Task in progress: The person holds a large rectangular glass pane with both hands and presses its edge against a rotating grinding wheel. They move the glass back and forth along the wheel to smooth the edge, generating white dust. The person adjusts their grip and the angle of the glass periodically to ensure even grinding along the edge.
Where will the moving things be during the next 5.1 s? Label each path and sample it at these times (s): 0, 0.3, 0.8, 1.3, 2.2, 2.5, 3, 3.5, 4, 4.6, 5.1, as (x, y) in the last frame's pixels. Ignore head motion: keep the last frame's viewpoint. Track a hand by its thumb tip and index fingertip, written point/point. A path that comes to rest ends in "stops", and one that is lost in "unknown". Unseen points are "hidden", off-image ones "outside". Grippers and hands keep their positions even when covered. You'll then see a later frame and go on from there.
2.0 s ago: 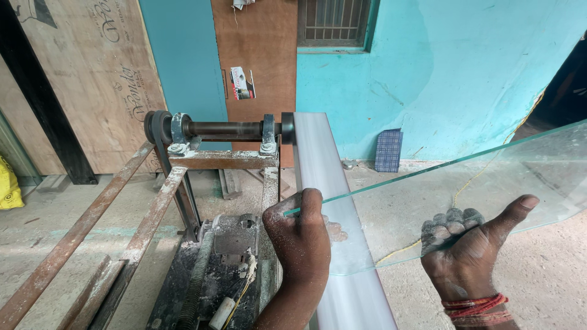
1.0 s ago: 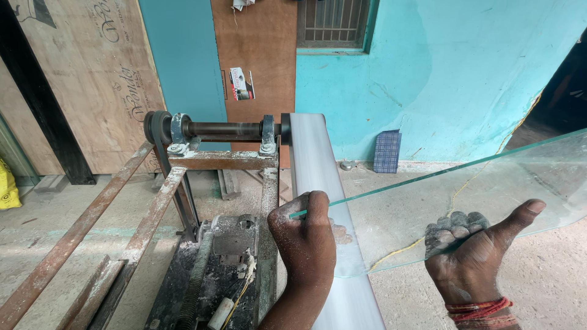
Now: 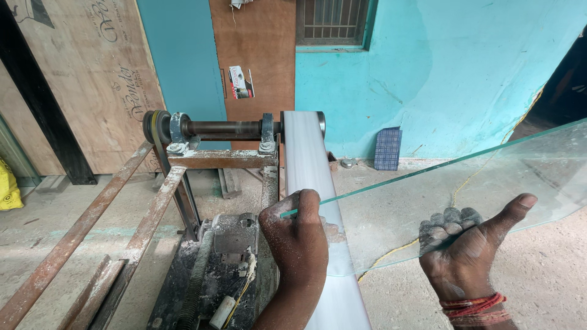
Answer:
clear glass pane: (456, 204) (452, 203) (451, 203) (449, 199) (442, 201) (444, 201) (446, 203) (446, 204) (440, 202) (441, 205) (440, 209)
left hand: (311, 190)/(298, 202) (307, 197)/(299, 211) (305, 196)/(298, 209) (294, 197)/(279, 205) (290, 200)/(276, 208) (294, 199)/(276, 206) (295, 198)/(287, 207) (296, 198)/(279, 207) (290, 197)/(274, 202) (294, 195)/(277, 204) (296, 196)/(290, 209)
right hand: (533, 200)/(463, 210) (525, 201)/(461, 213) (526, 201)/(460, 217) (527, 191)/(458, 208) (515, 194)/(447, 193) (518, 194)/(450, 189) (522, 198)/(461, 222) (521, 202)/(458, 220) (513, 196)/(445, 189) (514, 202)/(462, 232) (516, 210)/(459, 232)

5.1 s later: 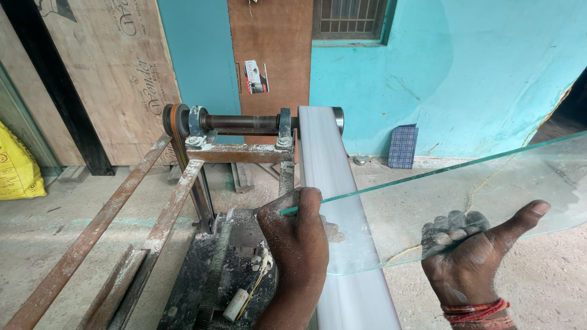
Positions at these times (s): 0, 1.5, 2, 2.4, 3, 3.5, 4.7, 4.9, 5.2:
clear glass pane: (461, 208) (475, 218) (475, 217) (477, 217) (480, 218) (480, 216) (468, 218) stops
left hand: (312, 191)/(306, 205) (352, 191)/(353, 225) (345, 190)/(343, 224) (346, 193)/(347, 225) (344, 190)/(342, 224) (344, 190)/(342, 222) (340, 189)/(341, 221) (340, 184)/(342, 220) (338, 186)/(336, 221)
right hand: (544, 210)/(480, 232) (560, 222)/(491, 203) (558, 222)/(491, 234) (558, 222)/(486, 213) (569, 226)/(497, 235) (566, 223)/(501, 250) (551, 224)/(487, 247) (551, 227)/(486, 247) (549, 229)/(483, 242)

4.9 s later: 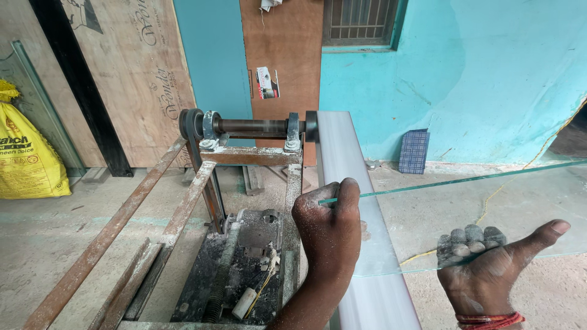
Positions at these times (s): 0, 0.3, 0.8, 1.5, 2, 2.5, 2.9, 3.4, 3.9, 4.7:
left hand: (350, 184)/(351, 218) (348, 186)/(345, 220) (344, 193)/(345, 217) (343, 186)/(351, 206) (344, 187)/(348, 210) (330, 192)/(340, 199) (327, 193)/(329, 196) (335, 194)/(347, 199) (339, 195)/(350, 210) (343, 193)/(345, 217)
right hand: (565, 232)/(498, 251) (564, 234)/(495, 246) (567, 228)/(503, 247) (570, 233)/(504, 255) (570, 237)/(502, 254) (577, 231)/(508, 250) (575, 233)/(503, 252) (576, 232)/(507, 256) (576, 234)/(509, 260) (571, 237)/(504, 258)

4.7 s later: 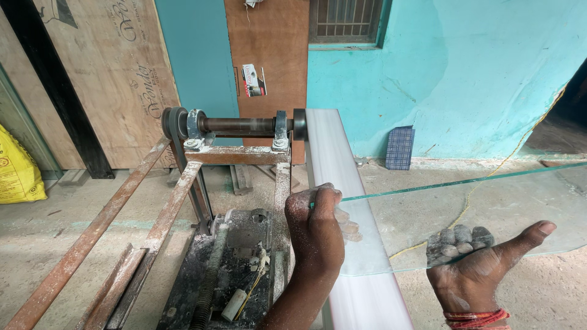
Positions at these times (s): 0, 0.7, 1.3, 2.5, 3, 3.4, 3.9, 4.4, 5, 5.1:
right hand: (550, 230)/(488, 252) (547, 227)/(488, 249) (545, 226)/(487, 250) (546, 228)/(484, 249) (547, 233)/(478, 244) (541, 231)/(467, 222) (552, 236)/(485, 250) (556, 234)/(491, 255) (551, 226)/(488, 253) (549, 222)/(483, 238)

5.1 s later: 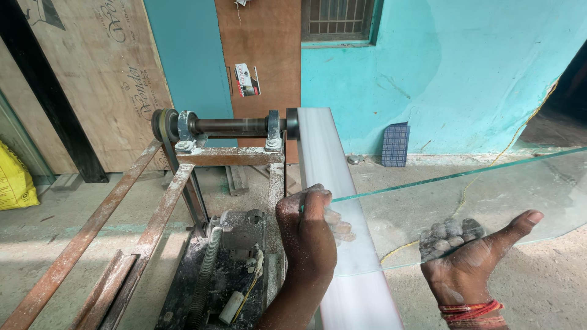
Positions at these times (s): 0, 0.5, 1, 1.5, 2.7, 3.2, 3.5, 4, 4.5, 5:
left hand: (320, 195)/(330, 213) (321, 194)/(333, 206) (325, 194)/(328, 219) (332, 196)/(325, 223) (324, 195)/(320, 221) (322, 195)/(335, 204) (322, 196)/(333, 205) (326, 197)/(326, 222) stops
right hand: (539, 216)/(475, 234) (543, 217)/(479, 245) (543, 228)/(467, 231) (542, 237)/(476, 204) (539, 221)/(459, 209) (538, 229)/(473, 246) (538, 220)/(462, 220) (540, 225)/(468, 232) (541, 221)/(470, 226) (545, 225)/(484, 251)

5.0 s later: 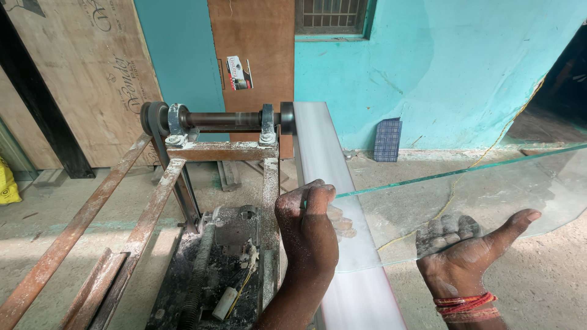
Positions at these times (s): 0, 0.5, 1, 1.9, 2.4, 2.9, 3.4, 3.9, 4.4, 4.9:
clear glass pane: (454, 213) (452, 213) (453, 212) (459, 203) (464, 192) (462, 165) (455, 138) (453, 118) (449, 117) (444, 117)
left hand: (325, 191)/(320, 219) (324, 188)/(318, 217) (325, 189)/(317, 218) (310, 192)/(323, 193) (298, 197)/(307, 192) (269, 199)/(285, 200) (269, 203)/(284, 207) (255, 200)/(277, 210) (251, 198)/(269, 216) (257, 196)/(269, 205)
right hand: (537, 219)/(477, 245) (534, 215)/(470, 230) (534, 211)/(468, 226) (546, 208)/(482, 236) (548, 194)/(478, 212) (548, 163)/(484, 199) (480, 166)/(429, 186) (455, 141)/(435, 179) (451, 140)/(426, 180) (446, 139)/(421, 181)

